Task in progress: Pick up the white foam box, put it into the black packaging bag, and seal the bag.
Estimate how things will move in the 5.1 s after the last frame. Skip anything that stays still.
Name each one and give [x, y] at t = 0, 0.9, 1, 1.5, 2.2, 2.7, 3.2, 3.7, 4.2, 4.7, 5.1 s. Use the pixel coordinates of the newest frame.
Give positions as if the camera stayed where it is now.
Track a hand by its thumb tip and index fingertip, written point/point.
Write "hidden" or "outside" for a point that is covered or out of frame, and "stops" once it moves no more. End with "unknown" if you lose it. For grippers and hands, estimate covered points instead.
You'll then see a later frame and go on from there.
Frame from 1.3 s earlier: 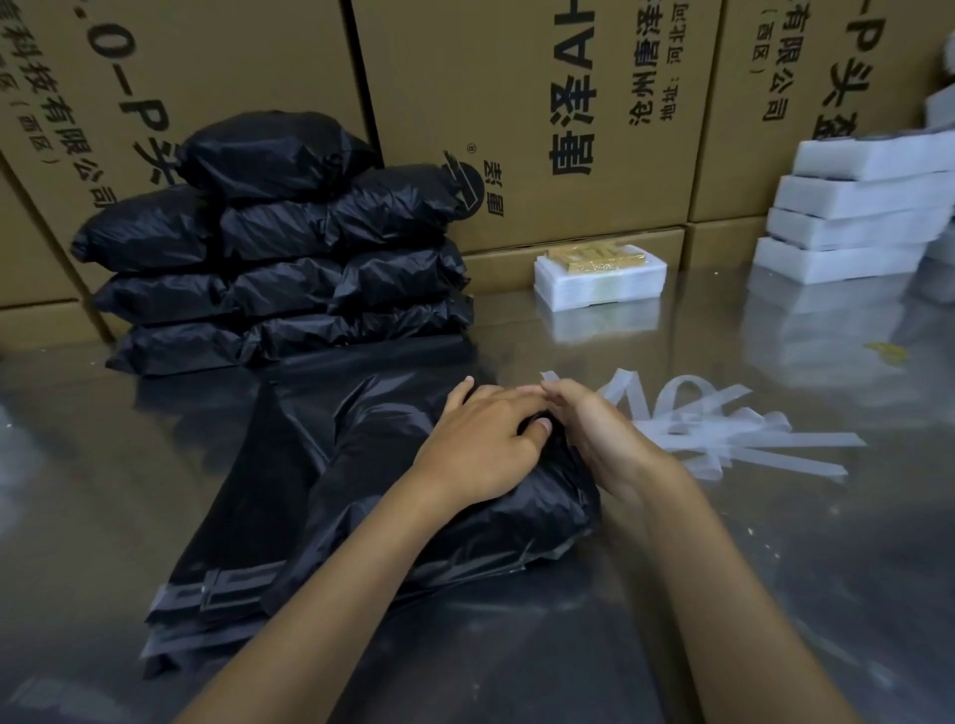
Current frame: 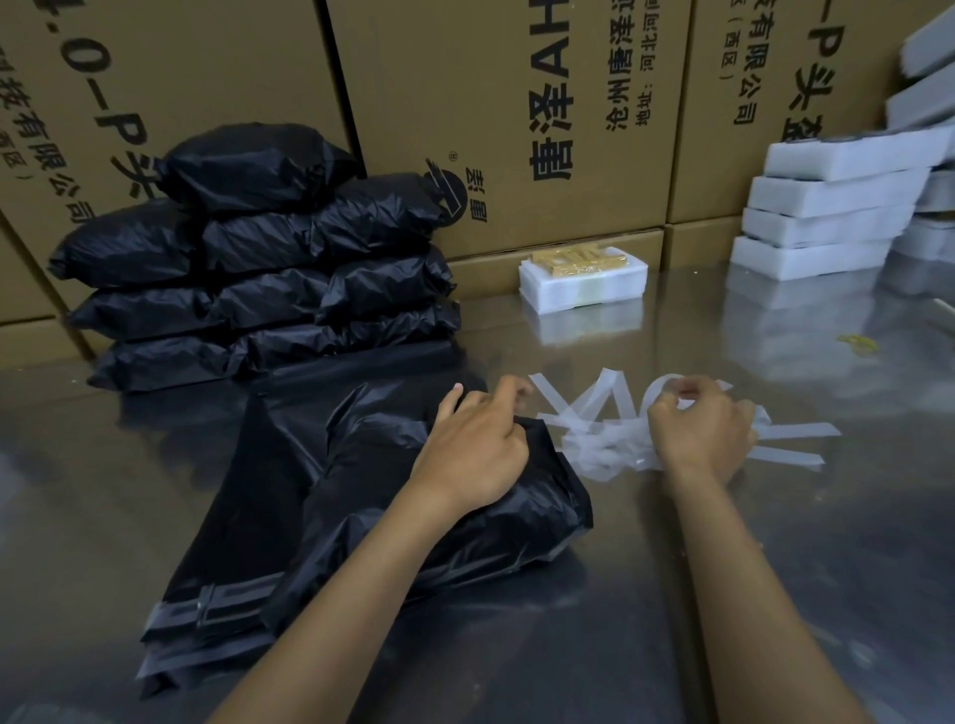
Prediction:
filled black packaging bag: [433, 490] [439, 494] [434, 496] [426, 490] [423, 496] [414, 486] [432, 495] [409, 502] [403, 489] [379, 367] [368, 104]
left hand: [505, 422]/[533, 389] [444, 403]/[423, 371] [452, 404]/[424, 377] [391, 403]/[343, 388] [385, 418]/[341, 397] [390, 372]/[379, 355] [366, 384]/[368, 373] [368, 408]/[344, 375] [379, 459]/[349, 439] [355, 346]/[347, 326] [371, 100]/[307, 81]
right hand: [680, 396]/[677, 387] [443, 416]/[459, 369] [445, 416]/[465, 366] [462, 433]/[476, 386] [471, 443]/[474, 384] [414, 365]/[411, 332] [427, 384]/[452, 362] [413, 390]/[448, 347] [419, 456]/[442, 440] [396, 411]/[434, 328] [383, 131]/[423, 105]

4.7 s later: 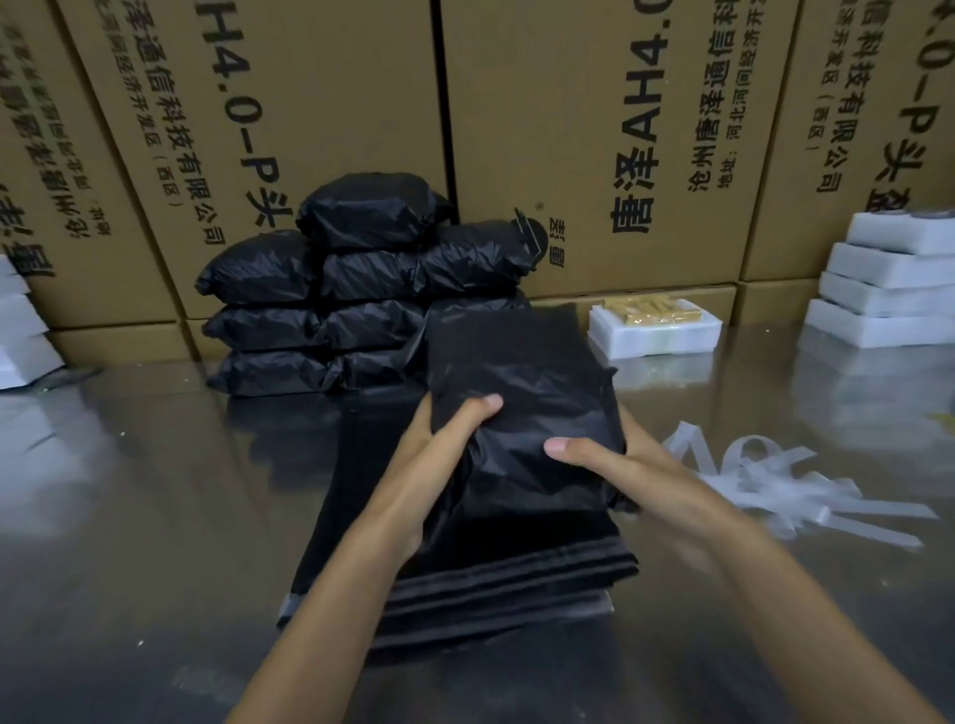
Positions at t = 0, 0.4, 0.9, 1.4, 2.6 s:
filled black packaging bag: [522, 411] [496, 173] [468, 209] stops
left hand: [505, 391]/[478, 368] [504, 172]/[442, 149] [443, 216]/[427, 183] [473, 314]/[461, 262] [505, 500]/[497, 470]
right hand: [542, 452]/[556, 377] [506, 195]/[536, 171] [487, 206]/[511, 200] [507, 310]/[520, 302] [522, 522]/[518, 483]

